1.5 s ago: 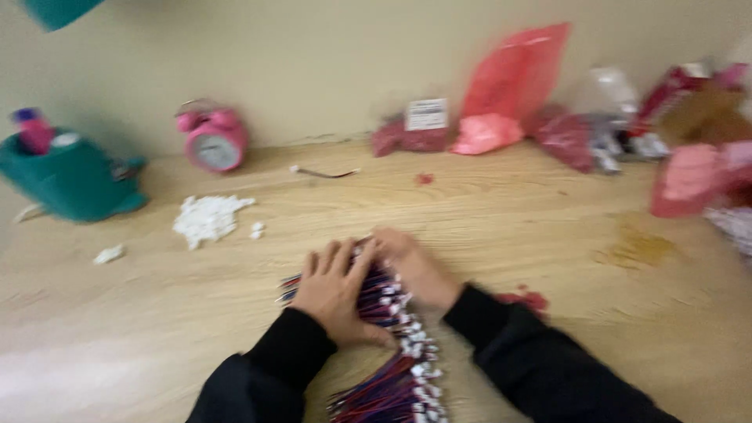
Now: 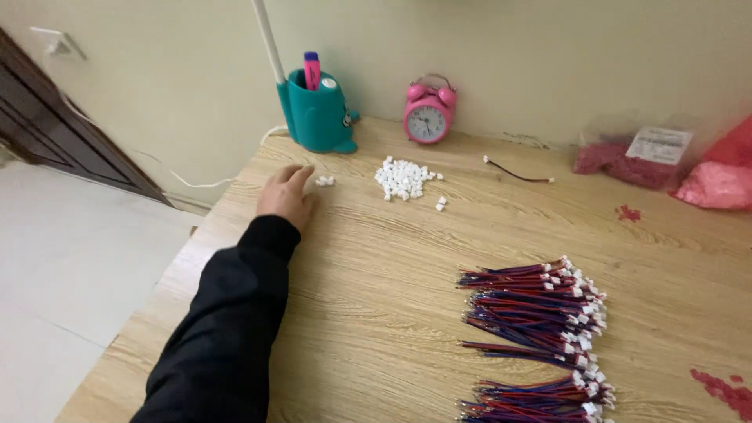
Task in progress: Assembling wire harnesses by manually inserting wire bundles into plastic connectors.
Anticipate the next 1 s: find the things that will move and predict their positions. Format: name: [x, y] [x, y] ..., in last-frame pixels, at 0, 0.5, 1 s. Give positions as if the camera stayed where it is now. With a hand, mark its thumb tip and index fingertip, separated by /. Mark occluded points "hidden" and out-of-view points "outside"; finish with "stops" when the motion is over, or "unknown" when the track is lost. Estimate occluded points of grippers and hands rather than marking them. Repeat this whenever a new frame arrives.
left hand: [313, 197]/[312, 169] [334, 213]/[343, 207] [374, 303]/[391, 288]

